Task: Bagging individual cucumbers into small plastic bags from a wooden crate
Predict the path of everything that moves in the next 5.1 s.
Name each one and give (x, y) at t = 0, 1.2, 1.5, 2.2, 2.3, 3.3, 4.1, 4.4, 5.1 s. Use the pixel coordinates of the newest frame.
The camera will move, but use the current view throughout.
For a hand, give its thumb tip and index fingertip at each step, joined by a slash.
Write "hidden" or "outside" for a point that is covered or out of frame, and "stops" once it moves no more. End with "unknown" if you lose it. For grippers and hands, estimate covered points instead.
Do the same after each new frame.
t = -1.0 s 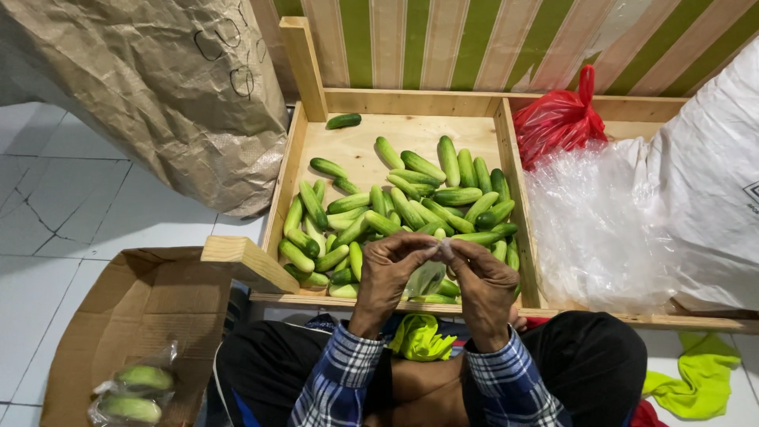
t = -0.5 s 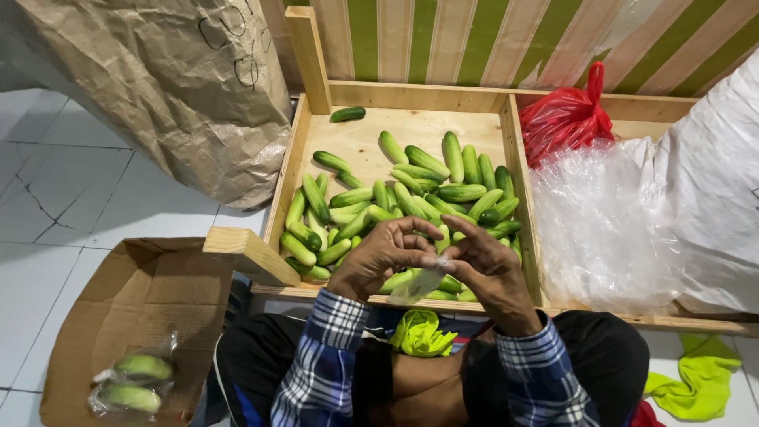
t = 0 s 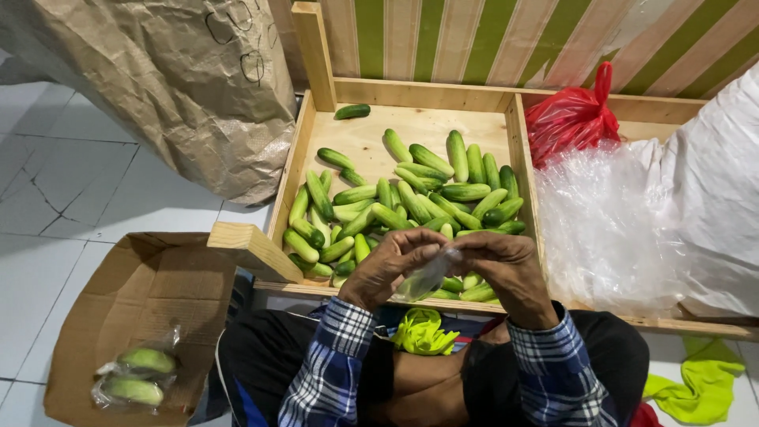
cucumber in a small clear plastic bag: (425, 275) (430, 288) (425, 286) (434, 235) (433, 234) (426, 220) (424, 253) (419, 271) (428, 278)
left hand: (442, 253)/(450, 246) (438, 250)/(442, 256) (440, 256)/(440, 260) (416, 239)/(447, 257) (424, 245)/(460, 260) (416, 255)/(414, 261) (410, 259)/(415, 251) (409, 252)/(421, 242) (416, 248)/(417, 248)
right hand: (447, 262)/(448, 247) (444, 262)/(441, 243) (445, 259)/(444, 246) (449, 225)/(456, 217) (449, 227)/(457, 220) (419, 288)/(419, 284) (421, 271)/(421, 268) (423, 250)/(418, 245) (416, 241)/(419, 238)

